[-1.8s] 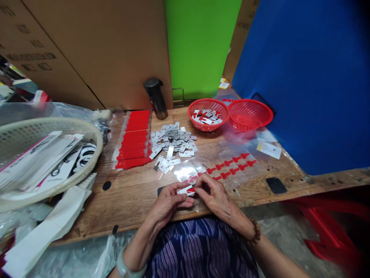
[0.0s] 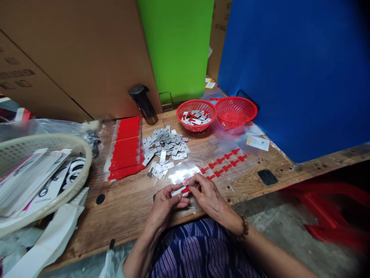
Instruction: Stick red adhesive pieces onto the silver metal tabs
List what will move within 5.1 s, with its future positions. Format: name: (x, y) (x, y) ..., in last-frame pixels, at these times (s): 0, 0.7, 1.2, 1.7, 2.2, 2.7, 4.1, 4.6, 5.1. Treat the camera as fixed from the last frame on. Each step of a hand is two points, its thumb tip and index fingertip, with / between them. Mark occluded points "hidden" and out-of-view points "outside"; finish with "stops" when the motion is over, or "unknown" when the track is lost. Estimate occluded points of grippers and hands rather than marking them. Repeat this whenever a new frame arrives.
silver metal tab: (179, 191) (179, 191) (178, 189) (176, 192) (177, 194) (180, 194) (183, 198) (180, 200) (175, 204)
red adhesive piece: (186, 191) (185, 191) (185, 186) (183, 189) (184, 190) (186, 190) (190, 195) (188, 197) (184, 201)
left hand: (186, 194)/(183, 186) (186, 195)/(183, 187) (185, 193)/(182, 185) (183, 195)/(181, 187) (185, 193)/(183, 192) (188, 193)/(184, 194) (190, 199)/(188, 200) (190, 199)/(187, 201) (186, 202)/(183, 204)
right hand: (193, 187)/(189, 188) (192, 187)/(189, 188) (194, 181)/(192, 172) (186, 185)/(184, 187) (185, 188)/(186, 191) (186, 185)/(190, 195) (191, 201)/(189, 195) (190, 196)/(189, 196) (193, 191)/(186, 200)

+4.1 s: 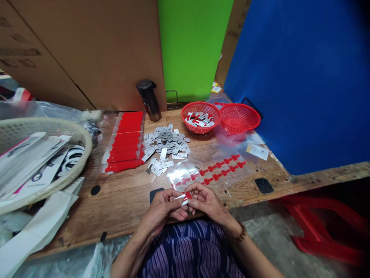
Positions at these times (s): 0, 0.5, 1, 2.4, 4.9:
silver metal tab: (182, 197) (179, 199) (173, 203) (190, 220) (208, 124)
red adhesive piece: (188, 195) (187, 197) (183, 201) (191, 215) hidden
left hand: (189, 199)/(186, 200) (189, 199)/(185, 201) (185, 202)/(181, 204) (190, 217)/(186, 216) unknown
right hand: (190, 201)/(187, 195) (189, 196)/(188, 196) (193, 191)/(184, 199) (196, 212)/(189, 205) (206, 108)/(206, 103)

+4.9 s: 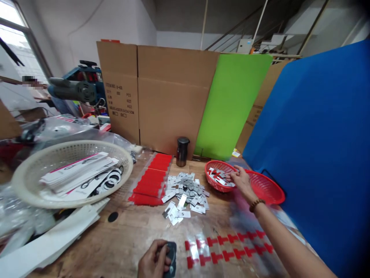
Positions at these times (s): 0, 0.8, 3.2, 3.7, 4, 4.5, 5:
clear sheet of red stickers: (227, 249) (227, 249) (191, 261) (187, 259) (186, 258) (183, 255) (179, 258)
red adhesive piece: hidden hidden hidden (233, 276) (230, 273) (219, 270) (229, 274)
right hand: (230, 170)/(230, 165) (207, 224)/(202, 223) (258, 273)/(248, 270) (242, 248)/(231, 246) (207, 221)/(202, 218) (189, 216)/(186, 214) (190, 214)/(188, 216)

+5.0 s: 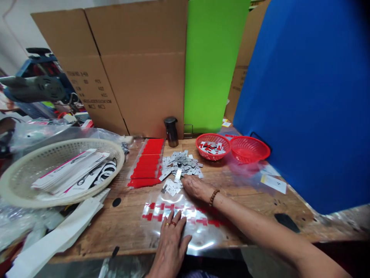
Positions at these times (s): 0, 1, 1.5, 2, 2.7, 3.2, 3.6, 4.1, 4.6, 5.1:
silver metal tab: hidden (188, 190) (195, 210) (209, 243) (217, 204) (217, 202) (218, 199) (218, 200) (217, 199) (209, 214)
red adhesive piece: (214, 222) (214, 222) (214, 222) (214, 222) (214, 222) (214, 222) (214, 222) (239, 204) (243, 212) (240, 206)
left hand: (185, 235)/(187, 218) (182, 221)/(178, 208) (197, 213)/(199, 217) (211, 237)/(209, 243) (219, 204)/(216, 207) (221, 200)/(219, 202) (220, 197)/(218, 200) (219, 198)/(218, 201) (219, 199)/(218, 200) (211, 222)/(209, 210)
right hand: (186, 185)/(184, 188) (192, 191)/(190, 191) (199, 216)/(201, 213) (214, 238)/(211, 230) (230, 222)/(227, 223) (231, 220)/(226, 217) (230, 216)/(228, 220) (231, 218)/(228, 223) (236, 229)/(232, 232) (229, 222)/(230, 225)

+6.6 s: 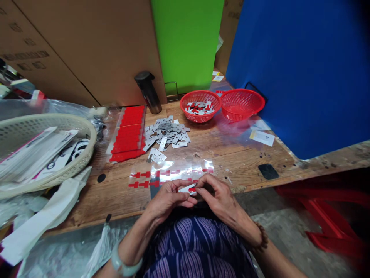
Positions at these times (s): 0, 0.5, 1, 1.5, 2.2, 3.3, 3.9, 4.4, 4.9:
left hand: (194, 196)/(194, 183) (194, 197)/(194, 184) (194, 197)/(194, 184) (194, 196)/(194, 184) (194, 192)/(191, 183) (193, 187)/(190, 181) (193, 188)/(191, 181) (193, 187)/(190, 182) (190, 187)/(187, 181)
right hand: (201, 188)/(199, 192) (202, 188)/(199, 191) (201, 187)/(199, 190) (201, 188)/(199, 191) (199, 189)/(197, 191) (200, 184)/(197, 186) (202, 183)/(197, 172) (200, 183)/(195, 176) (204, 175)/(200, 171)

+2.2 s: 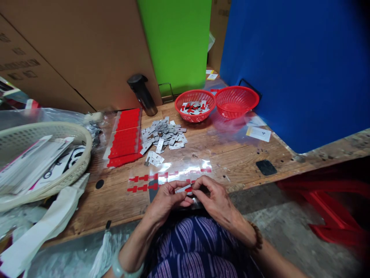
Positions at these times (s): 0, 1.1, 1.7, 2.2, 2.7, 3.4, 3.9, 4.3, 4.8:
silver metal tab: (183, 188) (182, 186) (183, 187) (183, 186) (179, 187) (175, 187) (181, 158) hidden hidden
red adhesive piece: (189, 189) (190, 186) (190, 186) (190, 186) (189, 184) (183, 186) (188, 156) hidden hidden
left hand: (191, 193)/(189, 184) (190, 188)/(188, 182) (191, 189)/(189, 182) (191, 188)/(188, 183) (188, 188)/(185, 183) (184, 187)/(184, 184) (174, 180)/(173, 174) stops
right hand: (197, 190)/(195, 192) (198, 185)/(194, 187) (199, 184)/(195, 173) (198, 183)/(193, 176) (201, 175)/(197, 171) (184, 184)/(186, 184) (187, 151)/(192, 152) (179, 140)/(180, 134) (182, 151)/(182, 150)

